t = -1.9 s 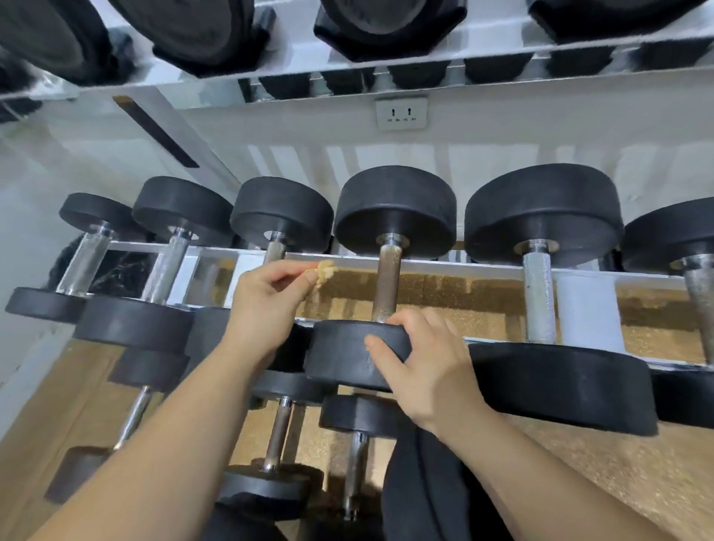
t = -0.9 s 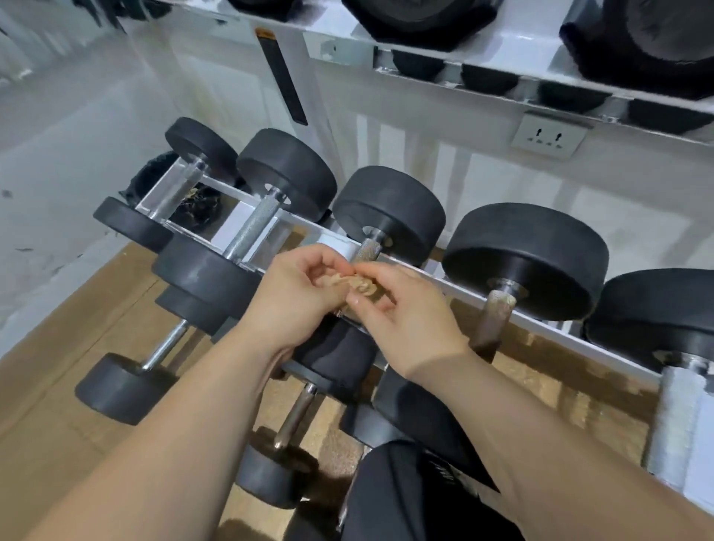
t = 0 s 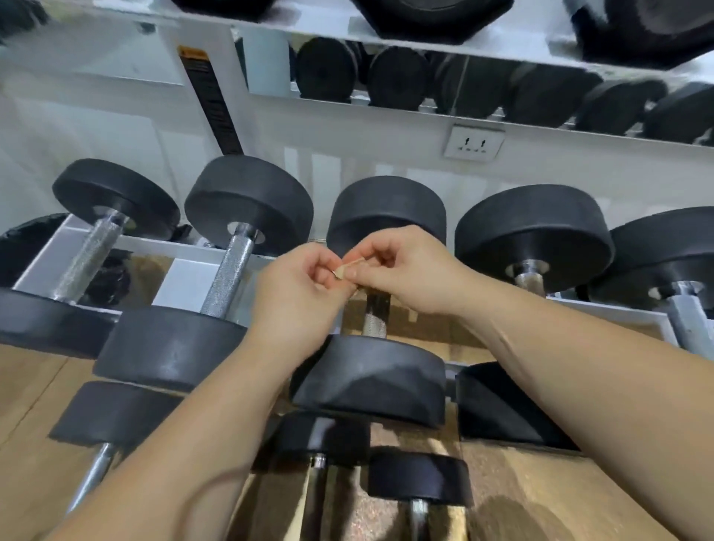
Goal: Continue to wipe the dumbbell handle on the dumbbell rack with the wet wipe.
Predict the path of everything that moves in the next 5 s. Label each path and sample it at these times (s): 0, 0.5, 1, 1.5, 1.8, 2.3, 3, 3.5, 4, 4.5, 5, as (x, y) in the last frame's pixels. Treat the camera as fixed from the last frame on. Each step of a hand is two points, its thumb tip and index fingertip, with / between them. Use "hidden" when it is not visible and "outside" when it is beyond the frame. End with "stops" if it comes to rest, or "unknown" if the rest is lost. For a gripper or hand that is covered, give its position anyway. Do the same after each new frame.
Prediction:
crumpled yellowish wet wipe: (341, 271) (374, 278) (377, 272) (366, 299) (372, 268) (368, 312) (369, 267) (365, 305) (362, 317) (371, 269) (360, 310)
left hand: (359, 275)/(345, 276) (339, 314)/(316, 343) (353, 338)/(333, 335) (353, 340)/(341, 340) (350, 338)/(339, 339) (352, 340)/(340, 341) (352, 345)/(345, 340) (357, 345)/(349, 342) (358, 345)/(348, 341) (355, 344)/(347, 342) (348, 343)/(342, 331)
right hand: (340, 272)/(343, 270) (371, 263)/(370, 264) (376, 273)/(370, 258) (364, 298)/(367, 301) (373, 266)/(371, 263) (373, 313)/(364, 308) (373, 264)/(367, 260) (369, 310)/(362, 312) (363, 329)/(360, 331) (374, 267)/(370, 263) (364, 307)/(360, 306)

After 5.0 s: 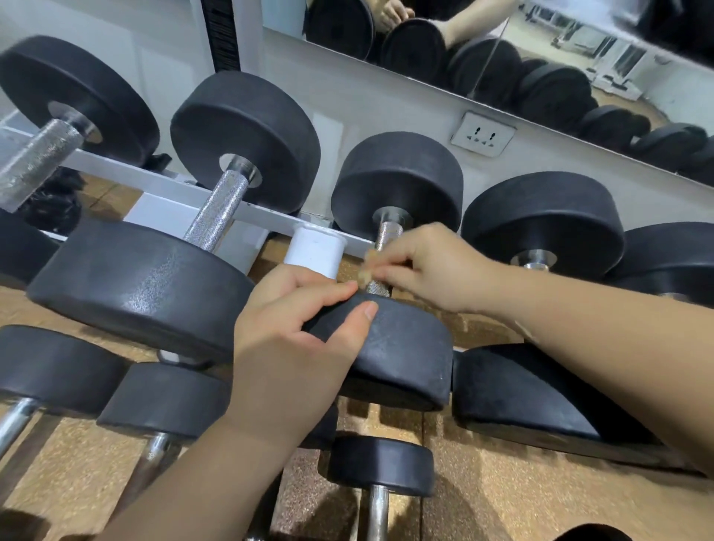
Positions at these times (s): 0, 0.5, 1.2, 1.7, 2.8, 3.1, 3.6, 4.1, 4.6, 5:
crumpled yellowish wet wipe: (365, 274) (360, 275) (361, 279) (362, 289) (362, 237) (359, 248) (369, 232) (375, 229) (375, 280) (385, 275)
left hand: (364, 298)/(354, 287) (350, 316)/(349, 283) (325, 337)/(340, 283) (329, 341)/(339, 288) (335, 342)/(343, 296) (335, 342)/(344, 295) (330, 346)/(345, 291) (333, 341)/(337, 295) (352, 299)/(348, 305) (387, 247)/(382, 230)
right hand: (370, 271)/(363, 270) (362, 284)/(356, 282) (360, 273)/(362, 286) (356, 295)/(355, 305) (360, 229)/(364, 238) (354, 242)/(365, 252) (375, 230)/(373, 226) (387, 236)/(381, 231) (375, 272)/(378, 283) (380, 256)/(394, 272)

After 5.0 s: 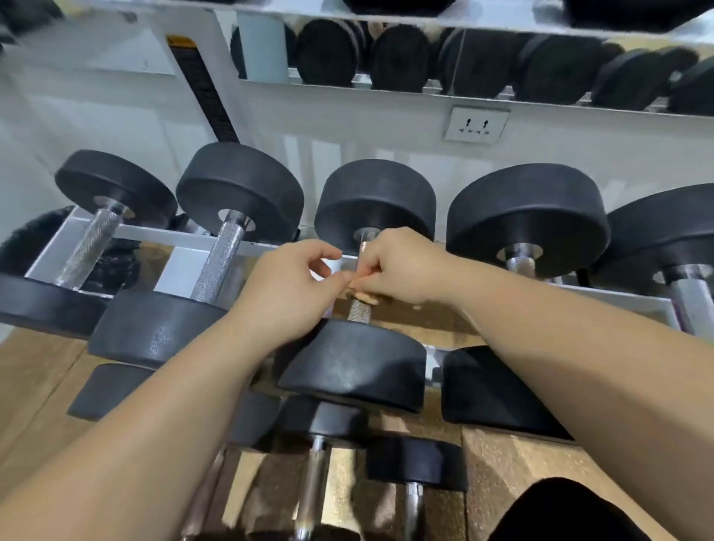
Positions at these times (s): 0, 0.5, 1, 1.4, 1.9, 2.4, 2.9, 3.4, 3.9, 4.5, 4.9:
crumpled yellowish wet wipe: (359, 293) (359, 266) (372, 265) (375, 265) (378, 284) (379, 296) (377, 307) (381, 305) (376, 279) (387, 264) (388, 269)
left hand: (350, 272)/(347, 255) (352, 267)/(357, 259) (373, 278)/(366, 271) (371, 274)/(371, 268) (372, 281)/(370, 282) (374, 295)/(375, 292) (375, 309)/(376, 306) (374, 295)/(374, 297) (369, 271)/(371, 274) (389, 255)/(381, 262) (389, 261)/(384, 264)
right hand: (352, 277)/(368, 289) (379, 260)/(376, 242) (370, 324)/(377, 344) (377, 318)/(376, 342) (397, 338)/(397, 304) (396, 340)/(388, 320) (395, 341)/(388, 320) (393, 338)/(385, 319) (392, 339)/(385, 321) (391, 341)/(385, 325) (387, 342)/(384, 327)

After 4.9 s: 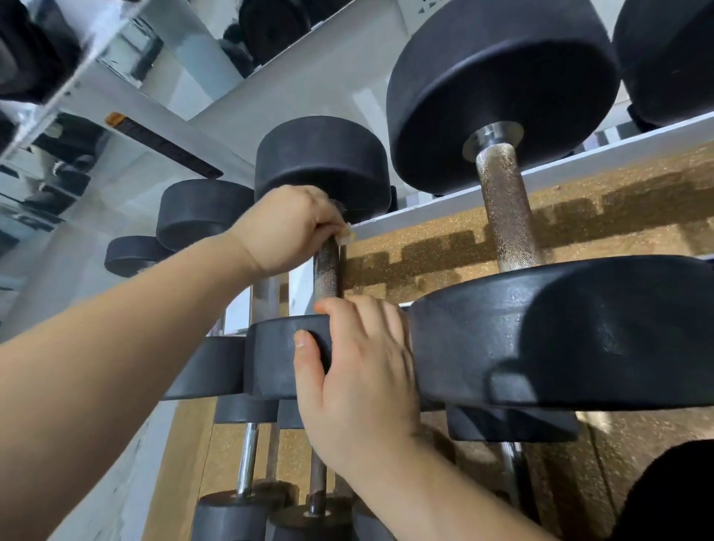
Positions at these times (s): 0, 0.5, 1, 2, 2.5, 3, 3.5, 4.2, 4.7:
crumpled yellowish wet wipe: (345, 235) (343, 227) (339, 239) (334, 280) (216, 273) (125, 294) (165, 286) (198, 286) (197, 285)
left hand: (338, 228)/(341, 232) (338, 228)/(342, 227) (329, 238)/(331, 237) (324, 281)/(327, 278) (208, 274)/(210, 276) (124, 294)/(123, 294) (158, 298)/(143, 295) (146, 316)/(146, 330) (150, 321)/(162, 338)
right hand: (305, 331)/(319, 311) (306, 331)/(319, 307) (305, 331)/(316, 307) (304, 330)/(316, 303) (222, 317)/(234, 277) (125, 291)/(153, 298) (183, 277)/(169, 277) (206, 276)/(200, 278) (195, 271)/(201, 272)

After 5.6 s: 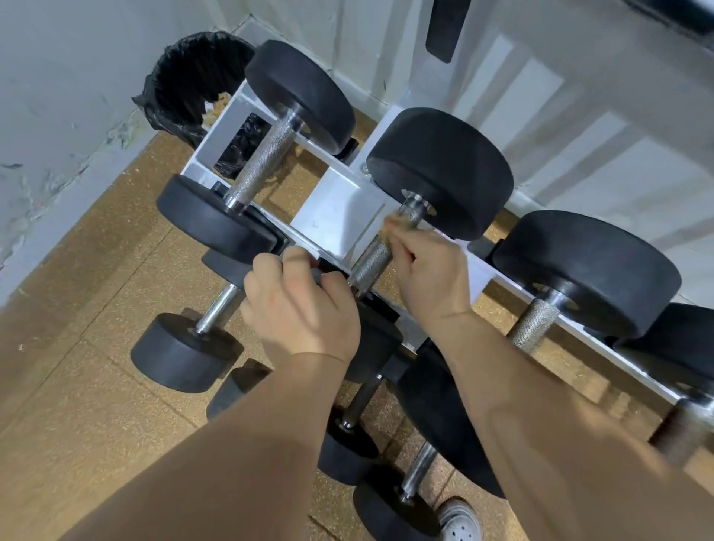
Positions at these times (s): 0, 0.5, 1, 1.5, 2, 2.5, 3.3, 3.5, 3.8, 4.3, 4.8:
crumpled yellowish wet wipe: (390, 226) (359, 263) (381, 228) (396, 209) (371, 233) (357, 255) (358, 249) (371, 224) (358, 243) (382, 224) (383, 224)
left hand: (319, 273)/(309, 270) (322, 277)/(316, 285) (323, 277)/(315, 286) (322, 278)/(314, 287) (324, 279)/(317, 280) (320, 274)/(302, 273) (324, 281)/(299, 274) (324, 278)/(300, 273) (323, 280)/(301, 274) (319, 274)/(299, 270) (317, 272)/(301, 267)
right hand: (394, 235)/(387, 222) (362, 274)/(349, 264) (380, 238)/(372, 224) (401, 216)/(393, 205) (372, 245)/(365, 234) (362, 259)/(354, 254) (366, 241)/(357, 254) (377, 227)/(367, 235) (367, 238)/(356, 246) (394, 226)/(384, 219) (383, 234)/(385, 232)

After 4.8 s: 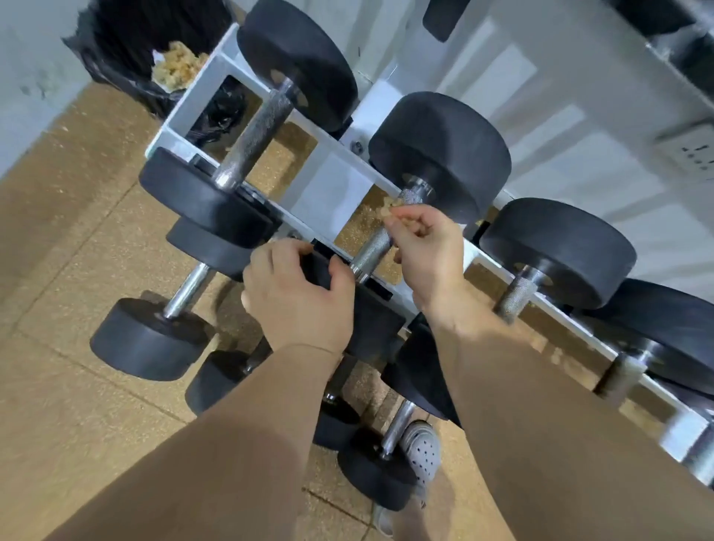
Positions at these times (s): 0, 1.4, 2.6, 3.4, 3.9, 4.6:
crumpled yellowish wet wipe: (387, 209) (408, 214) (409, 205) (391, 200) (374, 223) (371, 227)
right hand: (387, 218)/(389, 216) (418, 208)/(410, 225) (401, 210)/(400, 204) (407, 194)/(395, 200) (373, 226)/(372, 225) (378, 223)/(368, 220)

